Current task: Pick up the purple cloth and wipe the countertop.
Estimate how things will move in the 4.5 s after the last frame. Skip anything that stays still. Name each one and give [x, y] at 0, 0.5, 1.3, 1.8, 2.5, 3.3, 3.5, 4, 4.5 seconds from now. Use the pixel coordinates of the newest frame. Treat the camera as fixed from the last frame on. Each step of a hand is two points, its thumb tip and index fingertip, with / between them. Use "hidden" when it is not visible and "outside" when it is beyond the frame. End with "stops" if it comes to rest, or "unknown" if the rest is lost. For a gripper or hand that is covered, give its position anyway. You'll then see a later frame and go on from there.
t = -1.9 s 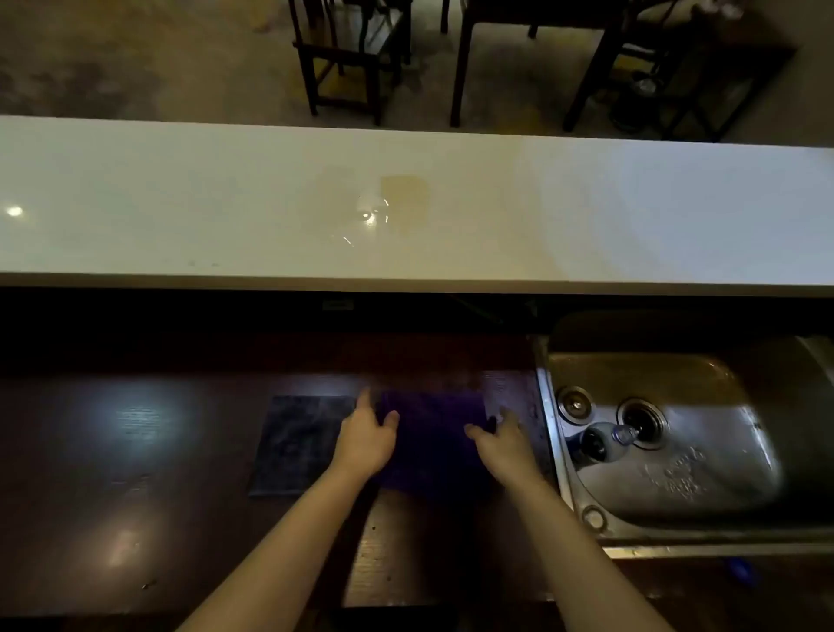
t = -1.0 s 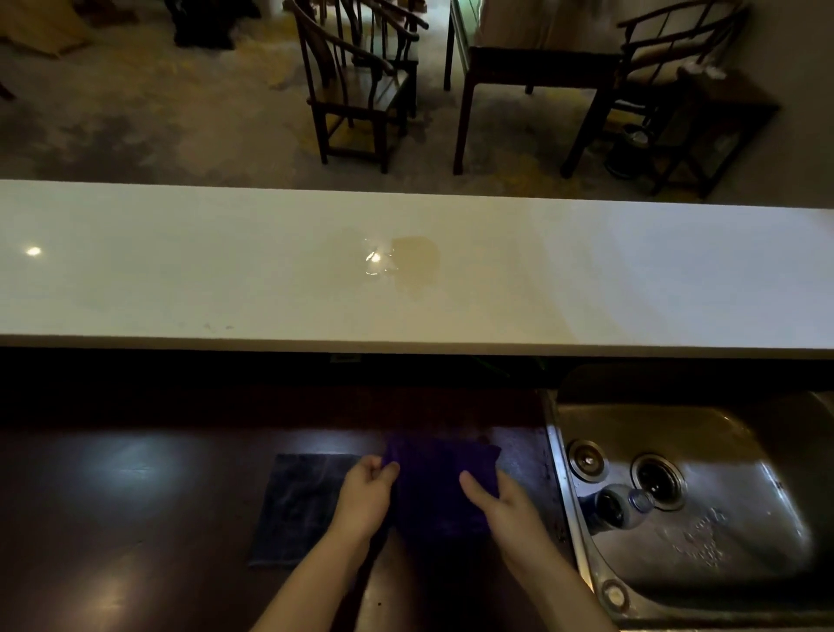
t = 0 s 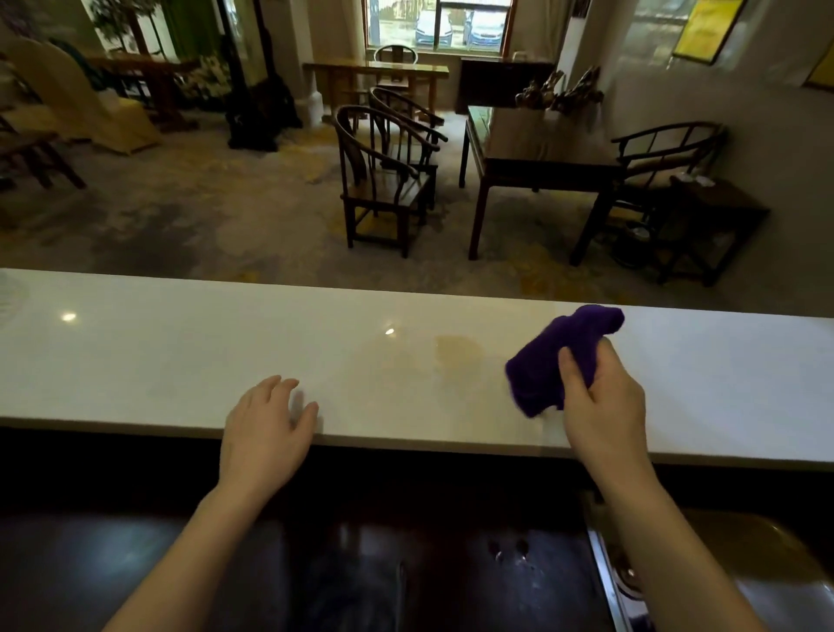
purple cloth: [560, 361] [481, 388] [377, 371] [483, 361] [502, 342] [353, 340] [344, 359] [427, 388] [498, 344]
left hand: [309, 409]/[293, 390] [303, 419]/[286, 396] [302, 419]/[286, 390] [301, 419]/[287, 387] [301, 417]/[289, 389] [303, 412]/[289, 382] [301, 411]/[281, 375] [302, 417]/[283, 389] [302, 417]/[285, 392]
right hand: [560, 353]/[559, 347] [440, 416]/[442, 370] [339, 408]/[338, 372] [447, 383]/[449, 355] [459, 346]/[467, 326] [312, 367]/[311, 346] [307, 396]/[303, 369] [404, 432]/[393, 396] [457, 353]/[461, 334]

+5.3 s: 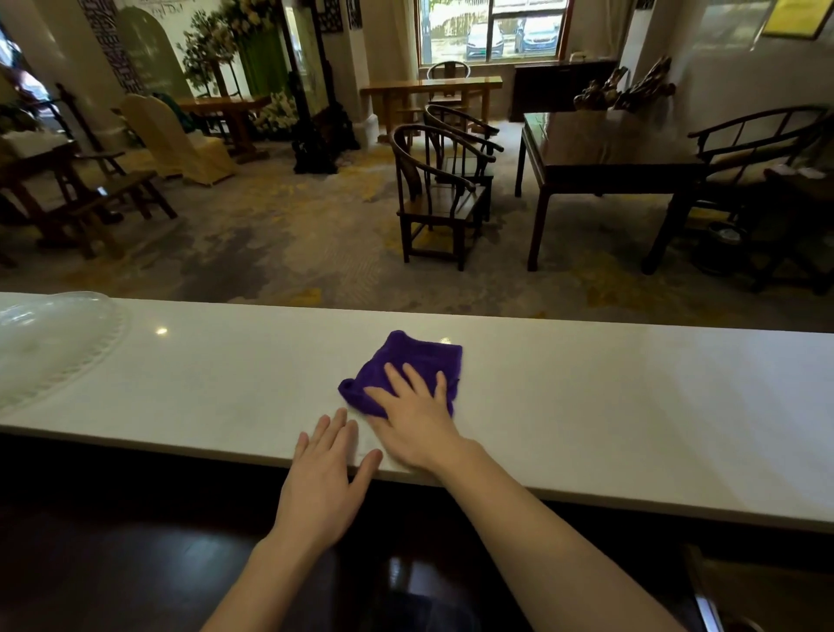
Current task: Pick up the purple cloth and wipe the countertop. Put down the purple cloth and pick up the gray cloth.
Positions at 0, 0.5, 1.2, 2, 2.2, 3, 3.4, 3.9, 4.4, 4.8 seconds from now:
purple cloth: [407, 377] [470, 433] [564, 491] outside outside outside outside stops
gray cloth: [425, 614] [425, 614] [425, 614] [425, 614] [425, 614] [425, 614] [425, 614] outside outside [456, 536]
left hand: [375, 448]/[354, 413] [374, 451]/[356, 420] [384, 454]/[361, 416] [530, 557]/[541, 538] [538, 589]/[546, 572] outside/[523, 622] outside/[440, 622] outside [394, 617]/[394, 609] [407, 519]/[407, 492]
right hand: [369, 410]/[366, 384] [440, 461]/[428, 422] [555, 425]/[534, 413] [637, 550]/[605, 518] [634, 617]/[623, 561] outside outside/[569, 622] outside/[481, 630] outside/[432, 625] [479, 539]/[456, 517]

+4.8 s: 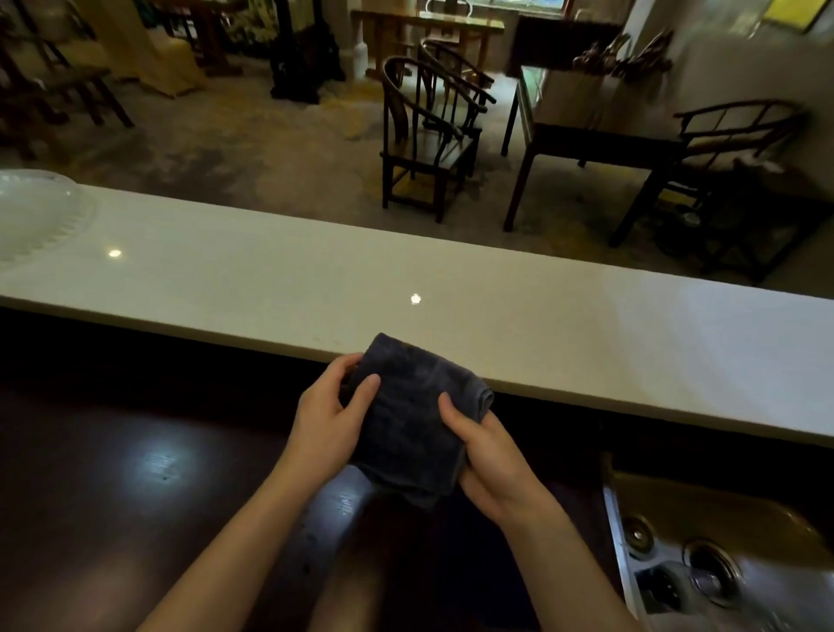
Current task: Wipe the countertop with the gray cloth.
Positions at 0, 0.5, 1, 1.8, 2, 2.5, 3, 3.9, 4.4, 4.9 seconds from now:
gray cloth: [414, 417] [552, 320] [589, 346] [380, 330] [377, 320] [385, 271] [457, 264] [559, 293] [426, 298] [405, 315]
left hand: [376, 378]/[378, 359] [360, 328]/[348, 301] [348, 347]/[327, 327] [335, 357]/[326, 319] [333, 356]/[325, 314] [340, 350]/[324, 320] stops
right hand: [437, 396]/[419, 379] [572, 302]/[556, 291] [548, 376]/[559, 330] [358, 376]/[349, 323] [354, 359]/[346, 308] [365, 295]/[362, 260] [435, 281]/[437, 254] [524, 311]/[541, 282] [390, 335]/[392, 292] [403, 362]/[379, 317]

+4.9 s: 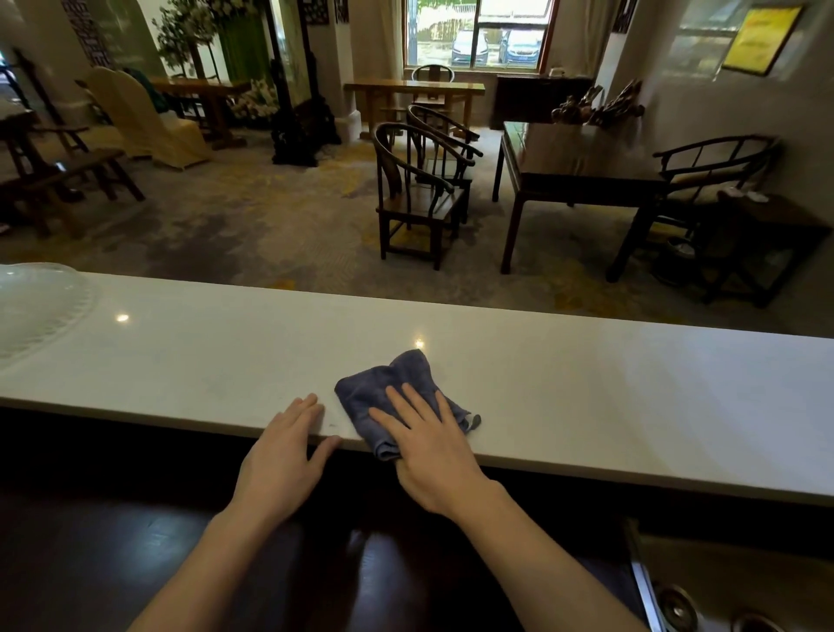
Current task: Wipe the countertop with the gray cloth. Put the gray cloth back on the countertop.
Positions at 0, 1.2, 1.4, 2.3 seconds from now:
gray cloth: [399, 404] [497, 416] [483, 440] [395, 610]
left hand: [336, 435]/[321, 401] [429, 404]/[407, 366] [440, 400]/[454, 396] [355, 586]/[360, 569]
right hand: [402, 447]/[375, 399] [526, 381]/[502, 373] [520, 391]/[492, 381] [418, 602]/[423, 575]

